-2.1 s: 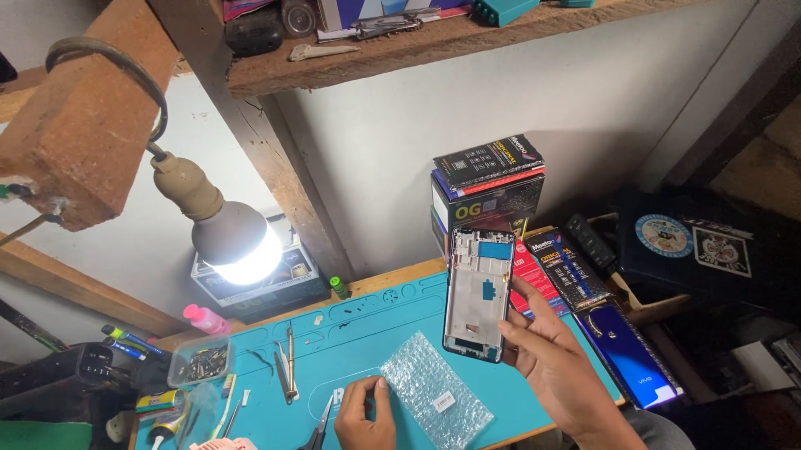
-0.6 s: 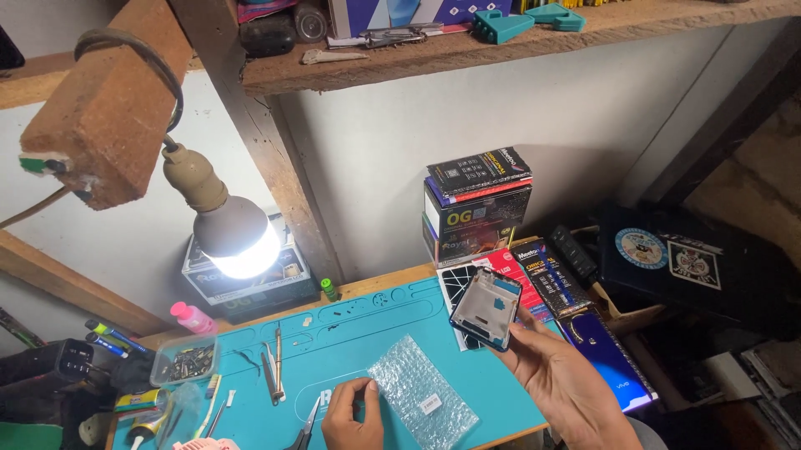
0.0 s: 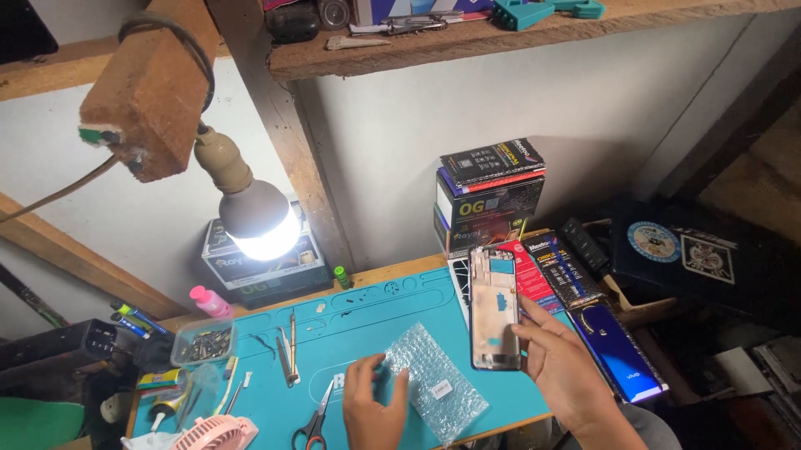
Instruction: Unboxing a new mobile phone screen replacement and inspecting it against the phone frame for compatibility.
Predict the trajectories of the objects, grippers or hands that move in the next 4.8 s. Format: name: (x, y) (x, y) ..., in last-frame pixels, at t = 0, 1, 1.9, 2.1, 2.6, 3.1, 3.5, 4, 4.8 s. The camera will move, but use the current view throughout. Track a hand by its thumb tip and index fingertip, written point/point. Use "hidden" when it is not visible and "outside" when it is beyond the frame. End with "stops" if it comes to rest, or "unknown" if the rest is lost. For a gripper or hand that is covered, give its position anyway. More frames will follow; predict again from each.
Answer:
phone mid-frame chassis: (494, 309) (451, 351) (458, 336) (454, 339) (454, 335) (453, 337) (435, 332) (432, 327) (467, 340)
left hand: (404, 372)/(386, 357) (381, 366)/(354, 340) (375, 383)/(365, 368) (374, 384)/(366, 369) (464, 413)/(450, 383) (457, 404)/(458, 386) (437, 396)/(434, 382) (424, 388)/(424, 375) (422, 408)/(419, 386)
right hand: (517, 325)/(511, 294) (460, 345)/(445, 328) (478, 312)/(418, 319) (472, 316)/(414, 321) (469, 314)/(411, 322) (475, 316)/(414, 321) (446, 331)/(450, 301) (448, 346)/(455, 304) (490, 312)/(433, 316)

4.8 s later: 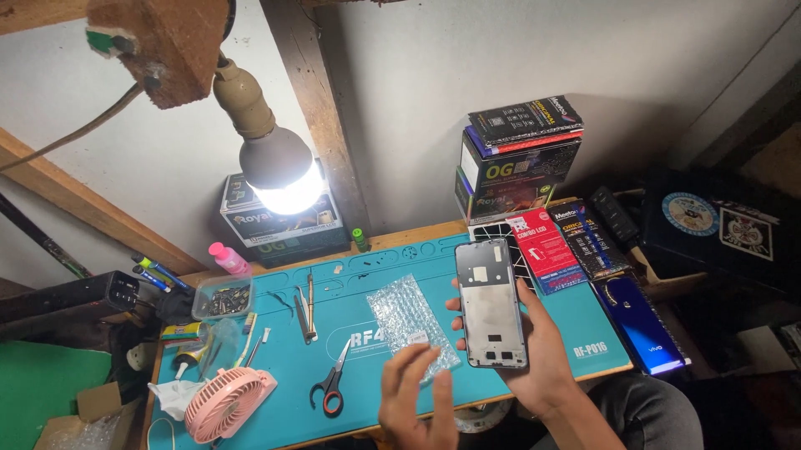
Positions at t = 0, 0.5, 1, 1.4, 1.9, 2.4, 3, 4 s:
phone mid-frame chassis: (491, 304) (492, 304) (491, 307) (474, 336) (469, 348) (469, 349) (469, 353) (469, 356)
left hand: (442, 369)/(439, 347) (397, 344)/(396, 335) (398, 345)/(398, 336) (425, 302)/(425, 289) (435, 298)/(426, 318) (431, 303)/(424, 322) (431, 307)/(429, 300) (427, 310)/(431, 304)
right hand: (517, 276)/(455, 278) (518, 275)/(454, 279) (519, 280)/(454, 284) (489, 303)/(437, 319) (481, 315)/(435, 338) (481, 316)/(434, 337) (482, 317)/(434, 343) (479, 319)/(425, 344)

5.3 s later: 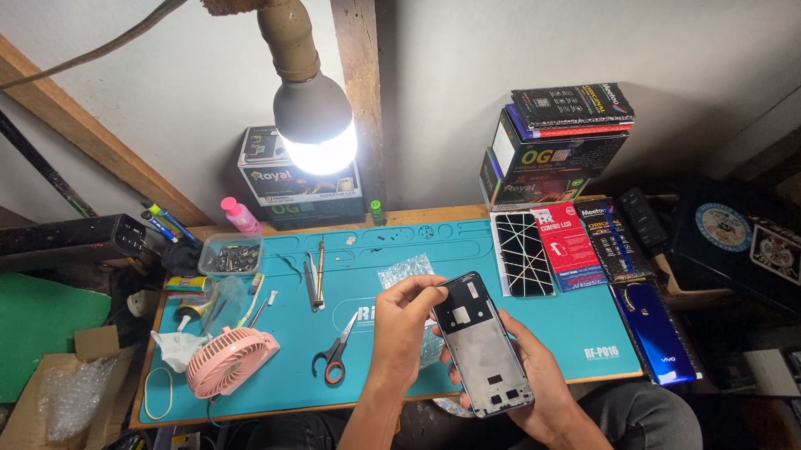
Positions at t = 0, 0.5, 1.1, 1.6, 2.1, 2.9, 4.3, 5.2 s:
phone mid-frame chassis: (482, 345) (482, 347) (482, 339) (455, 338) (456, 338) (467, 329) (423, 308) (420, 306)
left hand: (441, 291)/(448, 291) (441, 293)/(448, 290) (446, 296)/(444, 269) (416, 299)/(433, 261) (406, 282)/(435, 277) (415, 283)/(434, 300) (432, 360)/(397, 312) (286, 145)/(294, 163)
right hand: (496, 307)/(437, 322) (493, 310)/(435, 326) (501, 308)/(451, 330) (469, 342)/(452, 326) (479, 344)/(463, 323) (484, 331)/(476, 309) (446, 355)/(447, 309) (447, 348)/(449, 327)

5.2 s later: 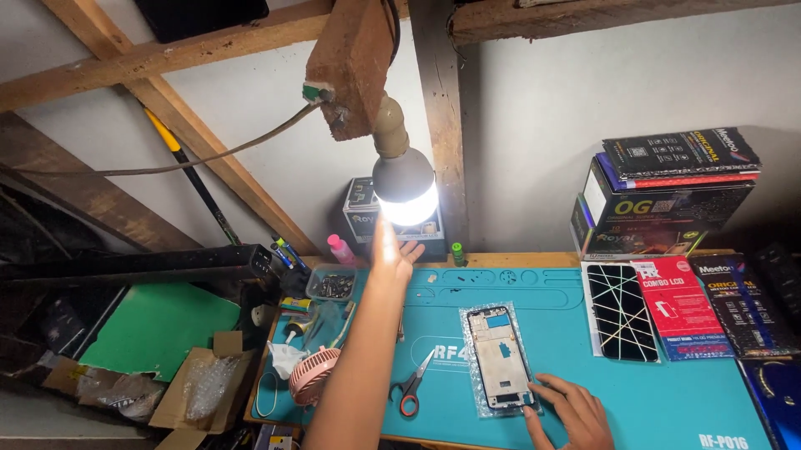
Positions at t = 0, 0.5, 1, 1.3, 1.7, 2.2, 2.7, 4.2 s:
black Royal cardboard box: (394, 228) (386, 249) (643, 424) (664, 442) (665, 448) outside (652, 448) (674, 447)
dark grey phone back cover: (369, 194) (384, 231) (630, 409) (651, 427) (642, 424) (644, 429) (633, 426) (756, 437)
black flex ribbon cable: hidden hidden hidden (735, 419) (735, 419) (705, 395) (674, 406) (763, 421)
left hand: (382, 199)/(388, 211) (383, 243)/(376, 255) (609, 399)/(545, 371) (644, 416)/(576, 381) (625, 409)/(569, 380) (603, 387)/(581, 382) (594, 398)/(587, 390) (596, 404)/(582, 377)
right hand: (527, 409)/(529, 385) (533, 408)/(533, 388) outside/(689, 414) outside/(677, 430) (697, 427)/(704, 405) (693, 420)/(699, 418) (648, 427)/(647, 419) (774, 441)/(773, 410)

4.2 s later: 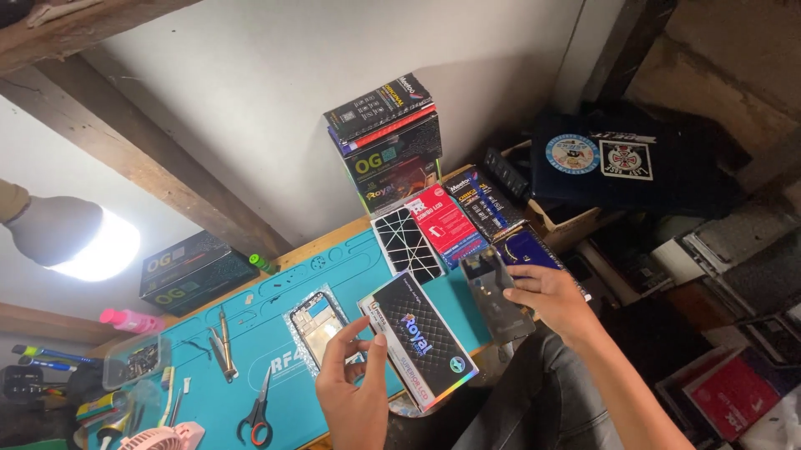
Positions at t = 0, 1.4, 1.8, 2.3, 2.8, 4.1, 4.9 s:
black Royal cardboard box: (418, 341) (389, 344) (386, 342) (408, 351) (420, 333) (447, 330) (360, 373)
dark grey phone back cover: (498, 295) (469, 303) (469, 303) hidden hidden hidden hidden
black flex ribbon cable: (491, 283) (471, 294) (471, 294) hidden hidden hidden hidden
pink bubble-wrapped phone part: hidden hidden hidden (415, 360) (415, 360) (440, 354) (334, 389)
left hand: (378, 338)/(368, 321) (340, 356)/(344, 339) (352, 342)/(354, 319) (366, 354)/(356, 322) (368, 336)/(351, 300) (418, 351)/(435, 344) (242, 449)/(261, 405)
right hand: (506, 292)/(506, 269) (413, 380)/(387, 319) (419, 374)/(393, 319) (463, 264)/(454, 260) (477, 361)/(452, 281) (468, 400)/(458, 305) (299, 434)/(310, 336)

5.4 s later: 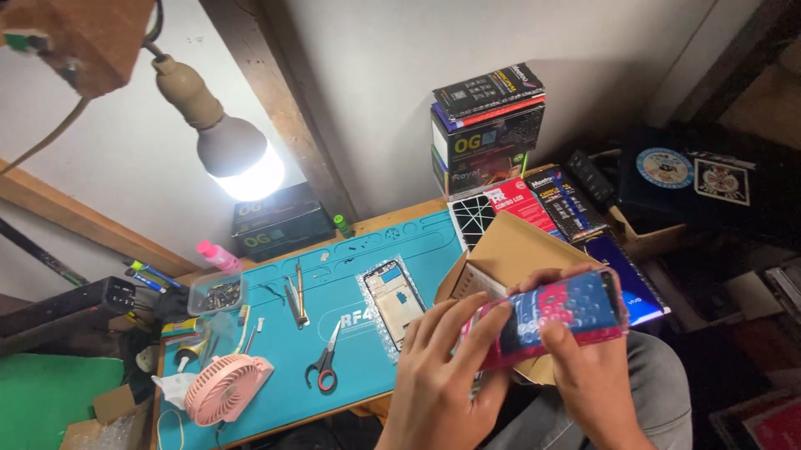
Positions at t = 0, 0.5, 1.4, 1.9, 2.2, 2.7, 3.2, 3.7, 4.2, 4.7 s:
black Royal cardboard box: (507, 278) (522, 305) (517, 311) (524, 307) (525, 308) (525, 308) (525, 308) (518, 302) (506, 322) (491, 315)
pink bubble-wrapped phone part: (548, 318) (532, 354) (503, 350) (503, 350) (503, 350) (503, 350) (503, 350) (503, 350) (503, 350) hidden
white Royal packet: (478, 286) (478, 286) (538, 323) (542, 319) (527, 278) (398, 365) (320, 343) (323, 360) stops
left hand: (500, 355)/(506, 308) (494, 339)/(521, 331) (522, 319)/(525, 311) (520, 315)/(523, 320) (502, 309)/(501, 303) (412, 400)/(380, 318) (344, 352)/(299, 337) (508, 369)/(427, 279) (491, 349)/(479, 326) (433, 340)/(429, 324)
right hand: (543, 322)/(562, 282) (572, 346)/(564, 324) (574, 347)/(566, 323) (578, 345)/(582, 307) (507, 338)/(582, 236) (391, 390)/(399, 301) (579, 303)/(582, 282) (543, 338)/(565, 289) (544, 351)/(540, 321) (509, 369)/(485, 327)

